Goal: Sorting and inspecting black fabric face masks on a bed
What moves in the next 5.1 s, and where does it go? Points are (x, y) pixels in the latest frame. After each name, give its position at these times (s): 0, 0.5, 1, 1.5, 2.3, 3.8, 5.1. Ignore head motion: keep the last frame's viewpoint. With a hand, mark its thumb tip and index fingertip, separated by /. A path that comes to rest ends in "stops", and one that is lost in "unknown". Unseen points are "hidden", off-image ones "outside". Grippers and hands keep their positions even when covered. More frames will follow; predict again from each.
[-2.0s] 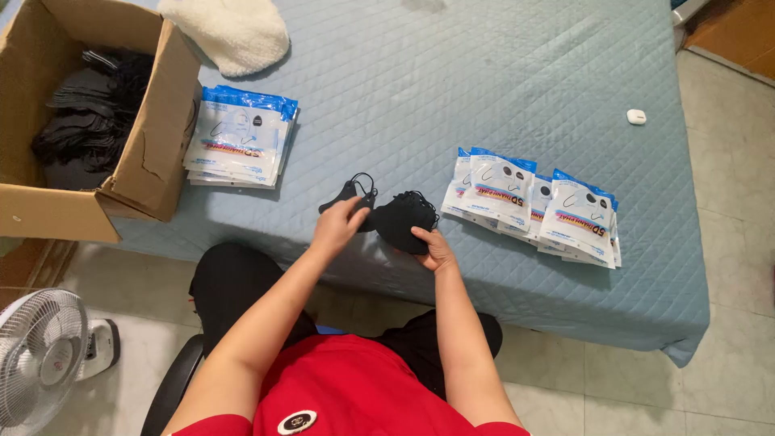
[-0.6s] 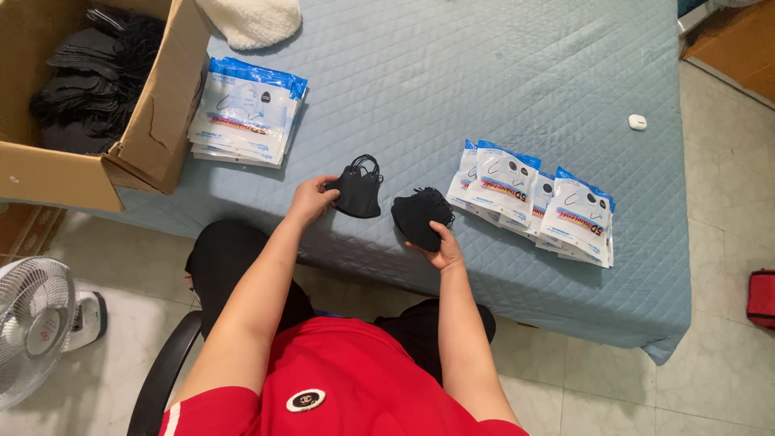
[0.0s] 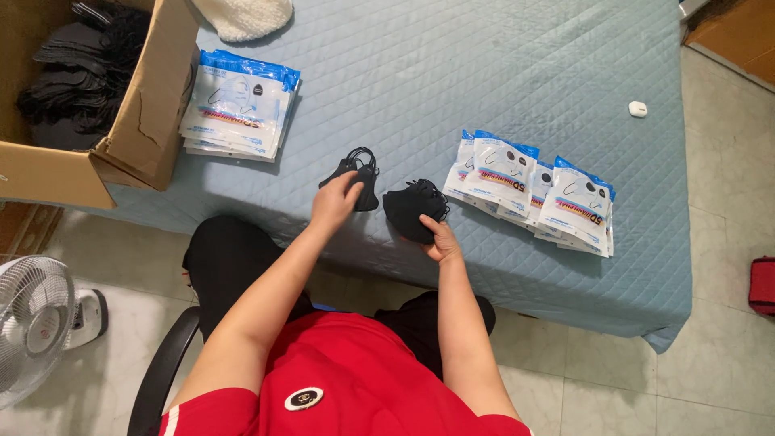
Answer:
black face mask: hidden hidden (386, 177) (352, 186) (347, 181) hidden hidden
left hand: (361, 183)/(357, 171) (394, 212)/(388, 180) (364, 178)/(366, 174) (333, 190)/(331, 174) (373, 191)/(368, 177) (332, 185)/(331, 174) (392, 198)/(389, 193)

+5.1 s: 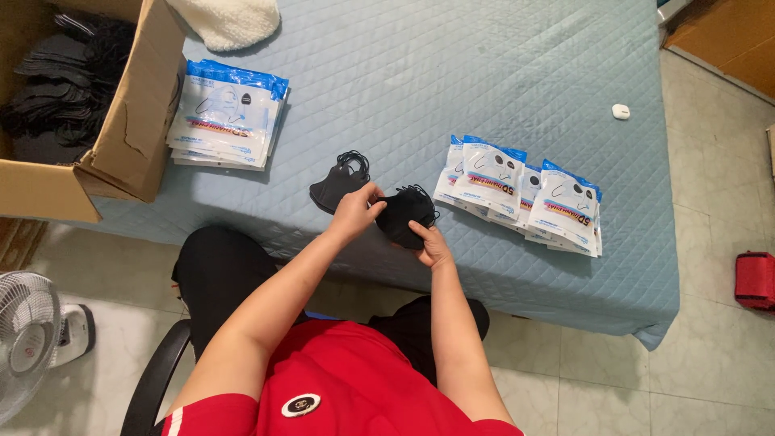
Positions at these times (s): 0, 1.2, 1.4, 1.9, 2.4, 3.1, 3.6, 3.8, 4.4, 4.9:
black face mask: (402, 214) (342, 194) (343, 193) (342, 190) (342, 190) hidden hidden hidden hidden hidden
black face mask: hidden hidden hidden hidden hidden (383, 196) (342, 193) (343, 192) (342, 193) (338, 188)
left hand: (384, 203)/(381, 198) (323, 189)/(323, 180) (323, 189)/(321, 178) (350, 190)/(350, 180) (384, 213)/(382, 193) (360, 189)/(360, 183) (319, 189)/(320, 180) (319, 190)/(322, 182) (318, 190)/(322, 181) (358, 196)/(357, 183)

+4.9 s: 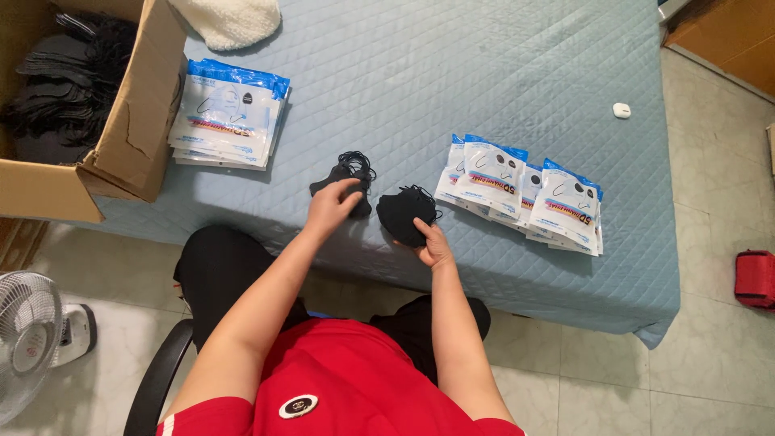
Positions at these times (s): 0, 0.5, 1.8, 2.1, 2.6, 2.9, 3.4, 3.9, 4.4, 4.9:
black face mask: hidden (407, 214) (346, 190) (339, 182) (339, 182) (339, 182) hidden hidden hidden hidden
black face mask: hidden hidden hidden hidden (405, 213) (389, 203) (345, 189) (345, 192) (345, 191) (339, 185)
left hand: (360, 195)/(359, 182) (386, 214)/(384, 204) (321, 185)/(317, 174) (372, 199)/(368, 186) (383, 207)/(382, 203) (367, 198)/(369, 190) (319, 187)/(320, 177) (321, 191)/(323, 181) (323, 191)/(322, 180) (379, 205)/(373, 187)

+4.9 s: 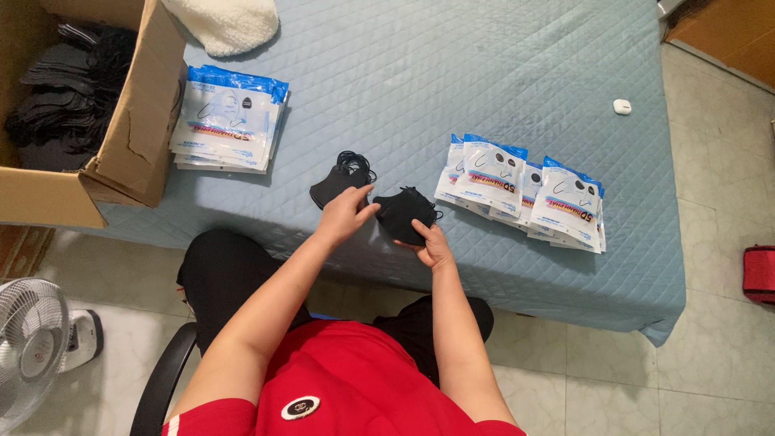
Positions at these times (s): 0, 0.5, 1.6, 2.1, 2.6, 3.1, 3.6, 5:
black face mask: hidden (403, 214) (344, 189) (345, 191) (341, 184) (341, 184) (341, 184) hidden
black face mask: hidden hidden hidden hidden hidden hidden (386, 198) (351, 186)
left hand: (378, 206)/(372, 187) (377, 212)/(374, 193) (319, 188)/(318, 181) (320, 189)/(319, 182) (320, 186)/(315, 174) (385, 215)/(381, 196) (363, 196)/(366, 186) (321, 184)/(326, 175)

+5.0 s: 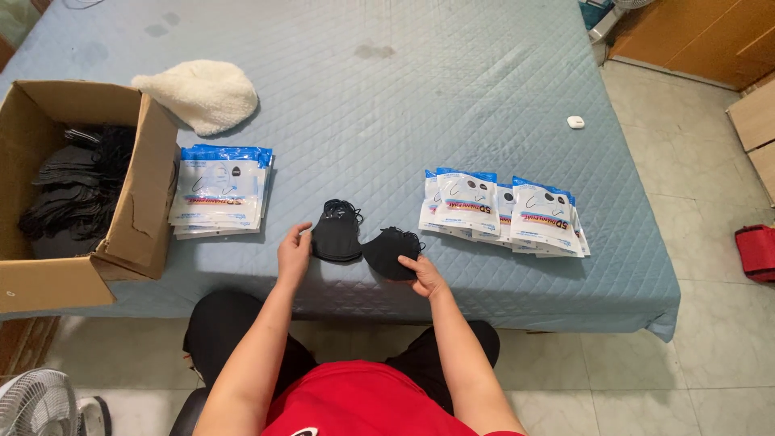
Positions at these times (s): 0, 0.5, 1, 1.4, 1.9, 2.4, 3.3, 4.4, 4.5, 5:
black face mask: hidden hidden (371, 244) (334, 234) (335, 237) (331, 235) (331, 235) hidden hidden hidden
black face mask: hidden hidden hidden hidden hidden hidden (387, 252) (335, 234) stops
left hand: (308, 235)/(312, 225) (370, 257)/(365, 240) (348, 240)/(350, 234) (313, 237)/(314, 229) (311, 240)/(312, 230) (309, 239)/(308, 229) (366, 257)/(365, 244) (311, 241)/(311, 229) stops

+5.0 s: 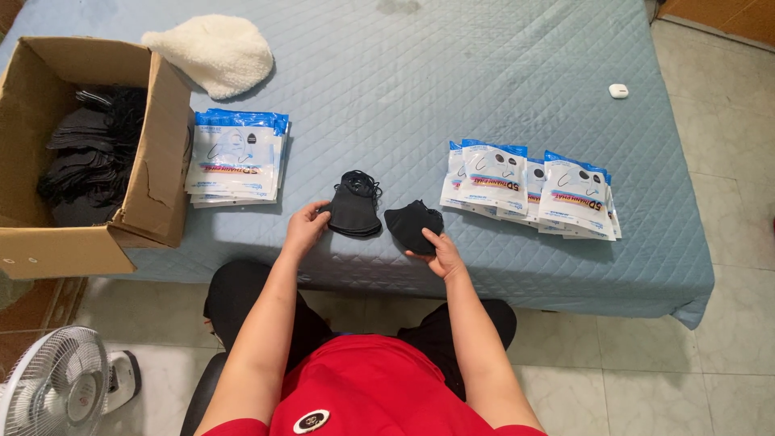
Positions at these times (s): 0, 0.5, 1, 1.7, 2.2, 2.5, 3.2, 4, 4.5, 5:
black face mask: hidden hidden hidden (378, 215) (351, 205) (351, 206) (347, 204) (347, 204) hidden hidden
black face mask: hidden hidden hidden hidden hidden hidden hidden (407, 229) (370, 207) (350, 211)
left hand: (329, 213)/(329, 201) (339, 213)/(339, 200) (380, 231)/(376, 212) (353, 214)/(355, 204) (326, 213)/(327, 202) (326, 214)/(326, 202) (359, 216)/(360, 202) (384, 234)/(386, 219) (346, 204)/(349, 197) (323, 213)/(325, 204)

